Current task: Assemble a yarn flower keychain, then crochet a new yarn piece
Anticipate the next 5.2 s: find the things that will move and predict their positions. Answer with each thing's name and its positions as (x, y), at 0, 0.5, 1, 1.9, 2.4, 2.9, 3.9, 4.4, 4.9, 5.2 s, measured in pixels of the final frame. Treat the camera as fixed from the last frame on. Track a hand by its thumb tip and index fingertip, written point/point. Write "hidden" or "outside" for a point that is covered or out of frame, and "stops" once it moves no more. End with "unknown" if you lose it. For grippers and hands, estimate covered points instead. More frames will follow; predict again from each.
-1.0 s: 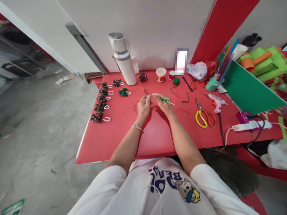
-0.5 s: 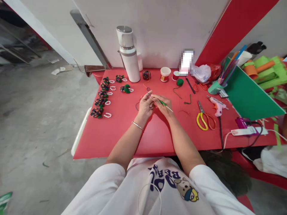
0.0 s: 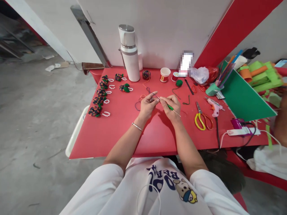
green-handled crochet hook: (170, 107) (176, 106) (177, 104) (186, 103) (190, 103) (189, 103) (189, 108) (178, 105) (192, 108) (194, 108)
multicolored yarn strand with small crochet piece: (157, 99) (166, 97) (169, 96) (166, 97) (166, 98) (168, 100) (169, 99) (171, 98) (168, 100) (168, 102)
left hand: (161, 100)/(158, 92) (170, 96)/(167, 89) (173, 94)/(170, 86) (168, 97)/(169, 90) (167, 100)/(170, 93) (169, 100)/(172, 94) (170, 101)/(172, 94) (172, 99)/(174, 91) (168, 103)/(172, 97) (168, 103)/(172, 99)
right hand: (162, 101)/(159, 99) (169, 100)/(166, 97) (169, 100)/(168, 94) (175, 103)/(171, 97) (178, 103)/(175, 100) (181, 101)/(176, 100) (177, 107)/(175, 101) (171, 105)/(170, 99) (178, 109)/(176, 103) (182, 108)/(178, 104)

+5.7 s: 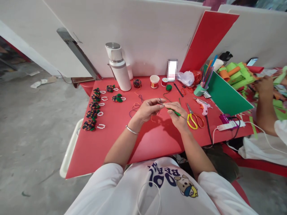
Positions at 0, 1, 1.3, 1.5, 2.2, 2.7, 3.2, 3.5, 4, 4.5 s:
green-handled crochet hook: (175, 112) (170, 117) (176, 116) (179, 116) (178, 112) (172, 117) (181, 115) (178, 112) (175, 117) (185, 111)
left hand: (165, 108)/(165, 101) (165, 106)/(164, 101) (163, 109)/(163, 103) (162, 109)/(162, 103) (166, 109)/(166, 101) (165, 106)/(164, 99) (160, 109)/(162, 103) (163, 109)/(165, 101) (166, 108)/(166, 98) (159, 110)/(163, 103)
right hand: (167, 111)/(163, 107) (163, 114)/(162, 108) (167, 116)/(165, 110) (169, 117)/(165, 111) (170, 111)/(166, 108) (165, 113)/(162, 107) (170, 116)/(167, 111) (172, 112)/(167, 109) (167, 112)/(164, 106) (174, 113)/(171, 110)

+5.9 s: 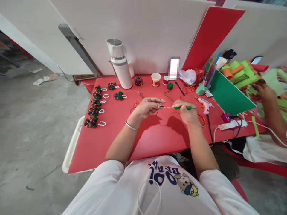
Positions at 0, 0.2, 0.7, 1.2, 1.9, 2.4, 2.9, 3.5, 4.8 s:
green-handled crochet hook: (183, 108) (176, 109) (176, 114) (170, 113) (184, 110) (171, 113) (185, 110) (175, 113) (184, 109)
left hand: (161, 108)/(164, 103) (165, 109)/(167, 103) (168, 104)/(166, 97) (165, 103)/(163, 95) (163, 108)/(164, 102) (166, 105)/(166, 97) (162, 108)/(164, 103) (166, 106)/(167, 97) (162, 108)/(166, 103)
right hand: (180, 107)/(173, 107) (174, 107)/(169, 105) (168, 110)/(164, 106) (164, 109)/(162, 104) (173, 109)/(170, 108) (166, 108)/(164, 105) (174, 109)/(171, 108) (168, 108)/(165, 105) (174, 108)/(171, 106)

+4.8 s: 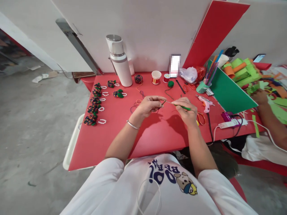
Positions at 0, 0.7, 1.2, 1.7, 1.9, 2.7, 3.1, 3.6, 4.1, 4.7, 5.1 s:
green-handled crochet hook: (185, 107) (178, 106) (168, 103) (160, 98) stops
multicolored yarn strand with small crochet piece: (163, 103) (167, 107) (161, 106) (155, 101) stops
short green yarn scrap: (183, 98) (183, 98) (183, 98) (181, 101) (180, 102) (184, 102) (189, 115) (195, 142) hidden hidden hidden
yellow and red scissors: (200, 118) (200, 118) (200, 118) (200, 118) (200, 118) (200, 118) (200, 118) (200, 118) (200, 118) (192, 116) (191, 105)
left hand: (163, 106)/(167, 101) (170, 108)/(171, 101) (148, 108)/(148, 108) (150, 110)/(152, 111) (163, 111)/(164, 112) (162, 111)/(161, 112) (167, 115)/(168, 116) (186, 132)/(186, 135) (162, 126)/(163, 122) (179, 123)/(177, 112) (181, 121)/(177, 110)
right hand: (175, 106)/(172, 104) (173, 104)/(170, 102) (161, 100)/(162, 102) (170, 97)/(171, 100) (181, 103)/(181, 103) (180, 103)/(180, 105) (182, 112)/(182, 112) (192, 138)/(190, 139) (186, 115)/(184, 111) (193, 119)/(193, 111) (191, 108)/(189, 102)

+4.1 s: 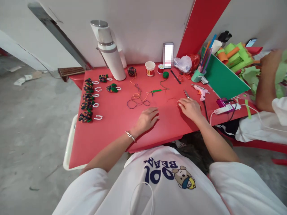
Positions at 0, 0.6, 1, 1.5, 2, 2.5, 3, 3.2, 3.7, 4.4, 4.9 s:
yellow and red scissors: (189, 99) (189, 103) (186, 92) stops
yarn flower keychain with green leaves and pearl loop: (113, 88) (113, 88) (113, 88) (113, 88) (113, 88) (113, 87) (112, 88) (114, 88) (116, 88) (119, 88) (121, 87)
left hand: (159, 116)/(161, 113) (176, 112)/(173, 101) (178, 110)/(174, 99) (191, 156)/(189, 156) (143, 102)/(143, 102) (114, 92)/(107, 80) (108, 92)/(107, 83) (109, 92)/(109, 85) (111, 91)/(112, 86) (113, 90)/(115, 86) (115, 87)/(117, 86)
right hand: (182, 103)/(180, 100) (189, 107)/(189, 99) (186, 96)/(185, 91) (187, 98)/(186, 91) (186, 94)/(186, 89) (150, 92)/(145, 90) (121, 85)/(120, 87) (119, 89)/(118, 89) (121, 89)/(120, 89) (123, 85)/(123, 87) (125, 81)/(125, 83)

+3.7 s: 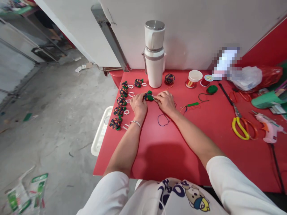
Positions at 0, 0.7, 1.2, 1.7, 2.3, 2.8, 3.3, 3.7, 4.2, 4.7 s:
yarn flower keychain with green leaves and pearl loop: (149, 96) (152, 96) (155, 97) (154, 98) (153, 94) (151, 96) stops
left hand: (144, 99)/(146, 94) (146, 99)/(149, 95) (149, 97)/(151, 96) (148, 97)/(150, 96) (146, 96)/(149, 94) (145, 99)/(148, 98) (145, 98)/(147, 96) (162, 104)/(164, 102) (177, 113)/(179, 112) (192, 114)/(190, 112)
right hand: (154, 99)/(153, 99) (158, 95)/(157, 97) (161, 92)/(160, 93) (160, 92)/(159, 94) (158, 94)/(158, 94) (158, 97)/(154, 98) (163, 91)/(159, 90) (182, 104)/(177, 102) (199, 109)/(195, 103) (200, 104)/(198, 102)

